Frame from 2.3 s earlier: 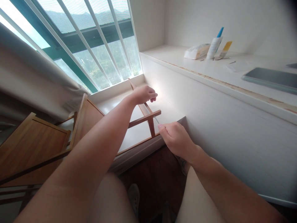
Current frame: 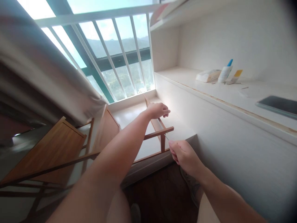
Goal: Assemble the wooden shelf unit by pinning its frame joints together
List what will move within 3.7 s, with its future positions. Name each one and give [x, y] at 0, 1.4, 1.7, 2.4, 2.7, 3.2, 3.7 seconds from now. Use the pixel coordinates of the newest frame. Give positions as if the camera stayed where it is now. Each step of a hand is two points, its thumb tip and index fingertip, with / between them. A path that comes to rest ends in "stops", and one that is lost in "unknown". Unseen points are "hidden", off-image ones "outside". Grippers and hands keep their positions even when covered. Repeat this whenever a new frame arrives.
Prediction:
thin metal hex key: [168, 139] hidden hidden hidden [172, 139] [165, 134] [159, 129]
left hand: [170, 112]/[166, 117] [168, 113]/[165, 118] [168, 113]/[165, 118] [169, 113]/[165, 116] [168, 115]/[165, 114] [165, 112]/[163, 110] [158, 97]/[157, 104]

